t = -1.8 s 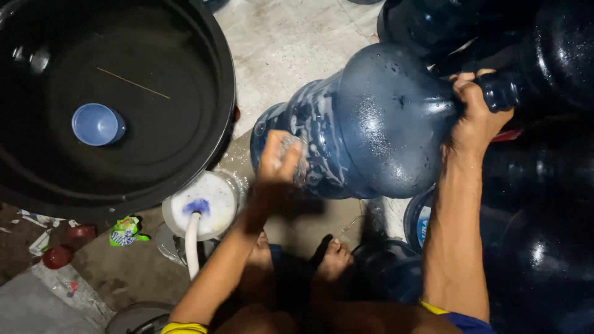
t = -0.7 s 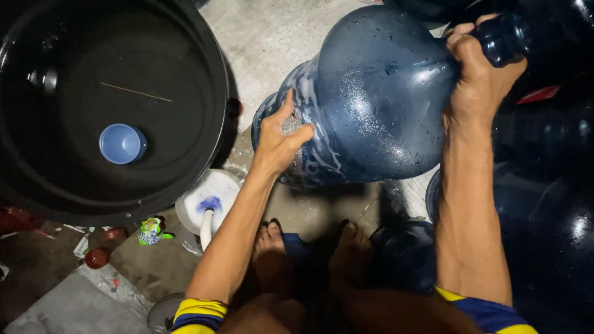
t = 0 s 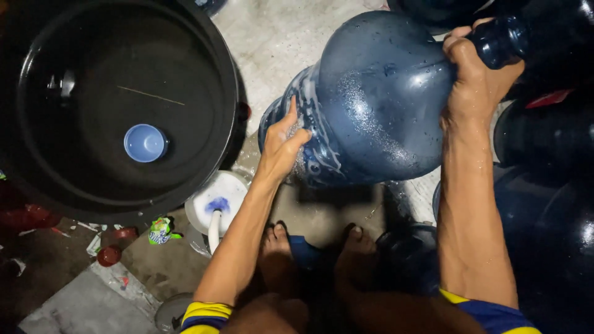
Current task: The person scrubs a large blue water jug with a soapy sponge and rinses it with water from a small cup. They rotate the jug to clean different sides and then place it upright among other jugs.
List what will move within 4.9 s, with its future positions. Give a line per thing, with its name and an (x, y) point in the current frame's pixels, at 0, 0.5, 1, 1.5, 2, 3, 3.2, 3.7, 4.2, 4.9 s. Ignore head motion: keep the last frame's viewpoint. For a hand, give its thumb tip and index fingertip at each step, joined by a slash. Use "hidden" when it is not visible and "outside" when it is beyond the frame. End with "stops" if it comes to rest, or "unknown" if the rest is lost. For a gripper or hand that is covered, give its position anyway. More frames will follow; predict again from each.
large blue water jug: (371, 106) (368, 102) (368, 104) (368, 104) (369, 104) (382, 116) stops
soapy grey scrubbing sponge: (294, 141) (293, 137) (293, 143) (291, 141) (294, 150) (316, 132) stops
left hand: (308, 133)/(292, 98) (307, 127)/(290, 96) (302, 134)/(290, 98) (304, 133)/(290, 99) (304, 130)/(290, 103) (343, 127)/(330, 86) (342, 122)/(331, 87) (341, 125)/(325, 97) (333, 119)/(321, 102) (342, 126)/(319, 100)
right hand: (448, 41)/(468, 41) (443, 39)/(466, 40) (442, 40)/(461, 34) (440, 41)/(463, 38) (437, 39)/(459, 34) (485, 56)/(501, 42) (485, 56)/(501, 43) (484, 55)/(498, 43) (482, 54)/(498, 40) (480, 53)/(495, 38)

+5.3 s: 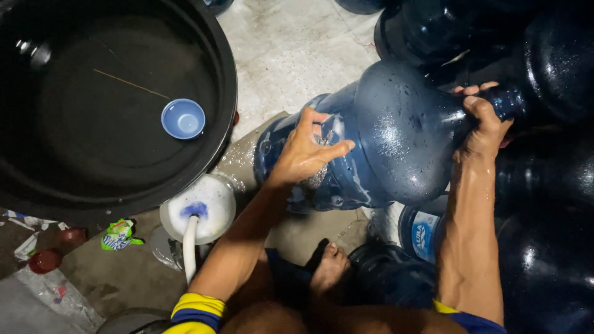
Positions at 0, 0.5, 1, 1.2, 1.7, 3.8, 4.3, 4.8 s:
large blue water jug: (379, 141) (380, 142) (380, 146) (385, 153) (383, 155) (359, 143) (361, 142) (357, 125)
soapy grey scrubbing sponge: (321, 151) (323, 151) (330, 160) (332, 172) (313, 162) hidden hidden (348, 65)
left hand: (351, 145)/(327, 120) (348, 143)/(327, 120) (355, 165)/(333, 130) (351, 175)/(349, 151) (295, 123)/(302, 128) (368, 152)/(385, 134) (382, 116)/(387, 100) (368, 88)/(368, 69)
right hand: (468, 101)/(481, 92) (469, 100)/(481, 92) (477, 109)/(489, 96) (491, 121)/(495, 106) (489, 128)/(488, 111) (426, 90)/(441, 76) (429, 92)/(446, 81) (440, 73)/(455, 73)

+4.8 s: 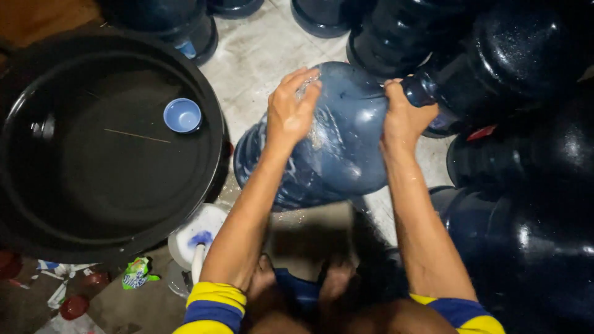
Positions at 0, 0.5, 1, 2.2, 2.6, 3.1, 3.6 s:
large blue water jug: (325, 137) (321, 124) (314, 125) (293, 132) (316, 135) (330, 140) (338, 121)
soapy grey scrubbing sponge: (304, 88) hidden hidden hidden hidden hidden (221, 215)
left hand: (324, 104)/(323, 89) (334, 119)/(332, 101) (332, 162)/(321, 136) (318, 153)/(311, 132) (303, 103)/(292, 84) (311, 101)/(313, 91) (213, 218)/(221, 203)
right hand: (385, 81)/(398, 79) (383, 82)/(393, 87) (388, 85)/(407, 86) (342, 85)/(353, 78) (390, 84)/(399, 80) (426, 91)/(433, 86) (437, 72)/(438, 75)

